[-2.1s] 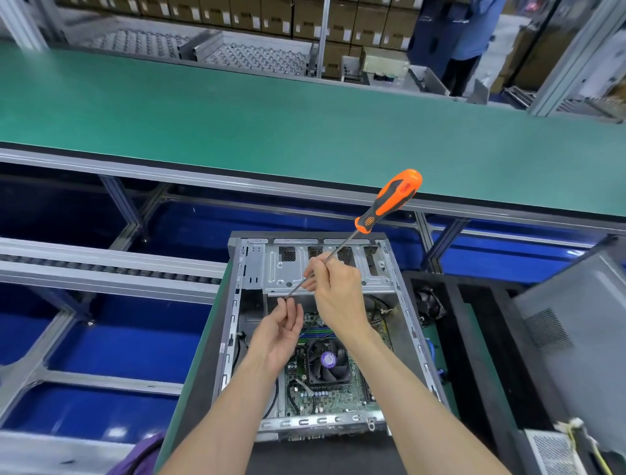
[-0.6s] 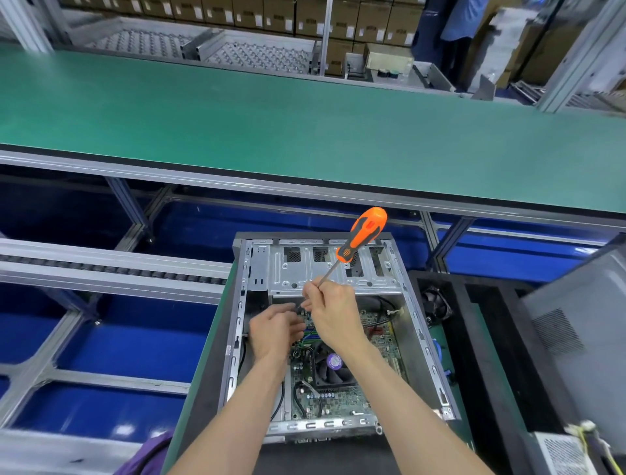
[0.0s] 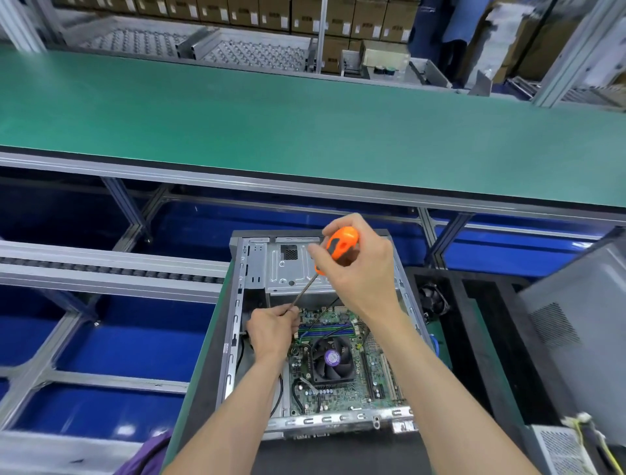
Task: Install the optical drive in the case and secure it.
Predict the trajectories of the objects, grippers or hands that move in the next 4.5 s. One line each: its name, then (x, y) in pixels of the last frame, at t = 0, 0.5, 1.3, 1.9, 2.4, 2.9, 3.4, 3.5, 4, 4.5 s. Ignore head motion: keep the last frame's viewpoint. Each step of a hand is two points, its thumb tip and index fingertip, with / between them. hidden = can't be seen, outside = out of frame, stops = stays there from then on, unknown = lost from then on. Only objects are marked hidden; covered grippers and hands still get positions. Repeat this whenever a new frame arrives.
orange and black screwdriver: (319, 271) (321, 278) (317, 280) (321, 277) (319, 279) (327, 281) (324, 287) (321, 285) (322, 283) (319, 289)
left hand: (295, 308)/(293, 305) (281, 323)/(281, 312) (281, 332)/(287, 308) (282, 331)/(284, 308) (283, 331)/(283, 308) (282, 325)/(286, 309) (284, 326)/(288, 310) (283, 325)/(287, 311) (285, 320)/(283, 312) (288, 318)/(285, 311)
right hand: (309, 242)/(325, 236) (313, 254)/(332, 252) (305, 258)/(324, 254) (313, 258)/(329, 251) (309, 260)/(326, 253) (330, 263)/(341, 253) (327, 267)/(341, 264) (327, 270)/(328, 264) (327, 251)/(339, 251) (319, 264)/(333, 255)

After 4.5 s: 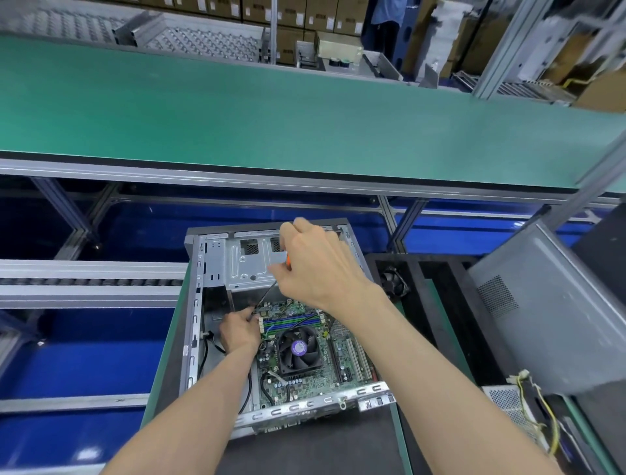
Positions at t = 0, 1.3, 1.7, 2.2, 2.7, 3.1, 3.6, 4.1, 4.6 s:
orange and black screwdriver: (278, 280) (284, 269) (288, 270) (290, 273) (291, 273) (291, 274) (303, 272) (310, 270) (293, 268)
right hand: (276, 256)/(290, 245) (291, 256)/(288, 240) (292, 258)/(292, 241) (293, 243)/(308, 238) (290, 247)/(306, 238) (290, 253)/(301, 240) (310, 263)/(310, 252) (315, 253)/(325, 251) (291, 246)/(310, 241)

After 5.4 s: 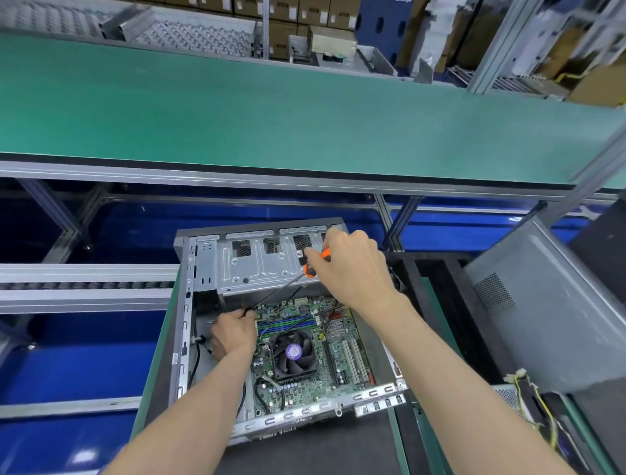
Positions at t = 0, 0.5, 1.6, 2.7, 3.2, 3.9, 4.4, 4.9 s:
orange and black screwdriver: (305, 271) (310, 275) (308, 274) (305, 213) (244, 256) (241, 257) (243, 249) (246, 260)
right hand: (309, 245)/(328, 251) (313, 251)/(329, 251) (313, 263)/(320, 250) (314, 185)/(323, 171) (239, 220)/(236, 204) (236, 220)/(234, 206) (244, 218)/(237, 210) (244, 229)/(243, 215)

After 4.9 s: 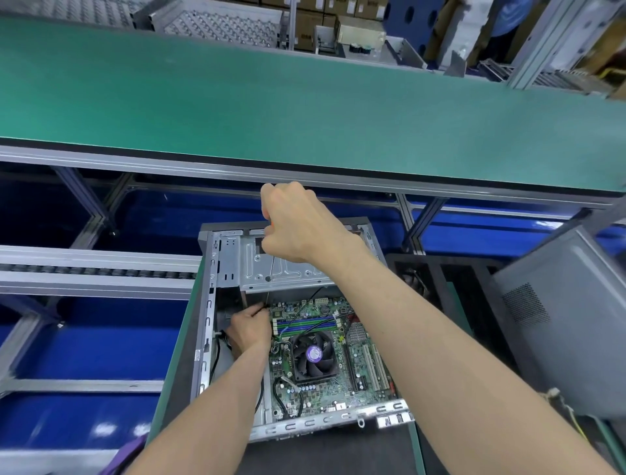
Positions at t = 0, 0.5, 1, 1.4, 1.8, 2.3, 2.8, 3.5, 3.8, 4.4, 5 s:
orange and black screwdriver: (273, 261) (272, 251) (270, 252) (270, 260) (271, 256) (275, 242) (295, 229) (290, 229) (289, 229) (275, 246) (260, 272)
left hand: (266, 311)/(263, 302) (272, 304)/(265, 301) (272, 305)/(266, 303) (270, 303)/(264, 300) (270, 304)/(263, 301) (256, 315)/(262, 315) (256, 312)/(255, 312) (251, 310)/(260, 312) (251, 315)/(259, 318) (251, 326)/(258, 337) (250, 326)/(258, 332)
right hand: (273, 228)/(272, 214) (270, 213)/(268, 200) (271, 218)/(269, 204) (258, 221)/(260, 206) (265, 219)/(267, 203) (279, 209)/(276, 195) (309, 204)/(303, 193) (300, 207)/(296, 192) (297, 206)/(292, 191) (280, 221)/(275, 203) (257, 234)/(246, 208)

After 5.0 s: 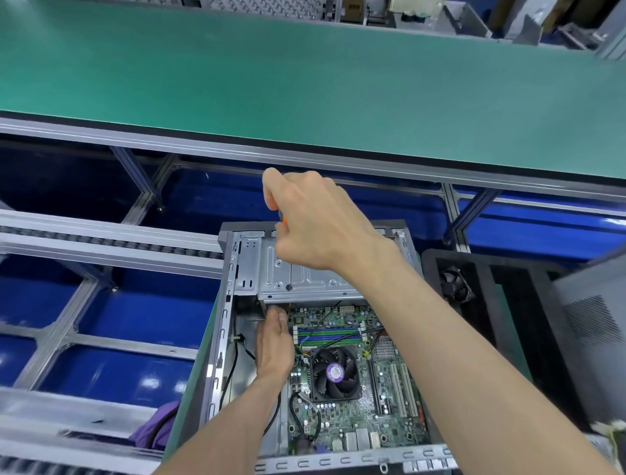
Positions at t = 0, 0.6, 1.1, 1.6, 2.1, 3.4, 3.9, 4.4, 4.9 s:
orange and black screwdriver: (290, 267) (282, 276) (287, 229) (279, 236) (282, 235) (330, 239) (330, 236) (331, 229) (334, 230)
left hand: (278, 315)/(286, 321) (277, 319)/(283, 319) (272, 319)/(279, 320) (270, 321)/(279, 316) (277, 318)/(286, 321) (276, 315)/(277, 312) stops
right hand: (288, 226)/(278, 198) (280, 233)/(264, 201) (292, 232)/(281, 207) (285, 238)/(273, 212) (287, 235)/(276, 211) (343, 215)/(341, 201) (344, 209)/(341, 195) (343, 203)/(340, 189) (339, 200)/(345, 190)

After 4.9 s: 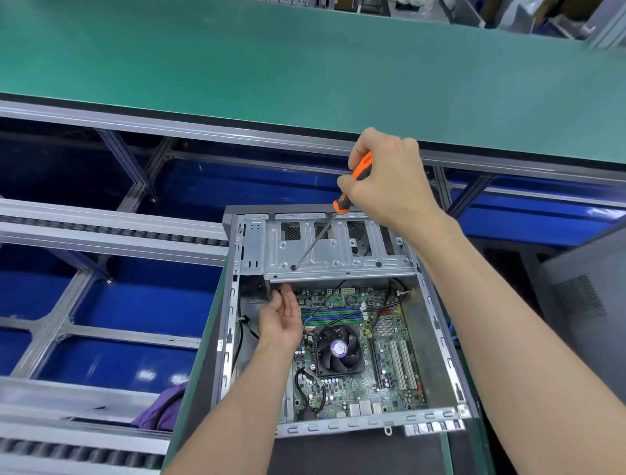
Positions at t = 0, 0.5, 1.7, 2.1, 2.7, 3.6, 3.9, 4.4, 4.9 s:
orange and black screwdriver: (340, 207) (320, 205) (284, 201) (285, 198) (294, 226) (293, 237) (292, 237) (290, 238) (282, 202)
left hand: (281, 291)/(283, 289) (271, 303)/(278, 297) (290, 302)/(287, 289) (287, 306)/(287, 290) stops
right hand: (345, 177)/(352, 167) (329, 180)/(324, 160) (290, 207)/(281, 188) (282, 201)/(283, 184) (295, 208)/(296, 192) (281, 195)/(300, 190) (283, 190)/(296, 185) (279, 198)/(291, 188) (286, 203)/(283, 189)

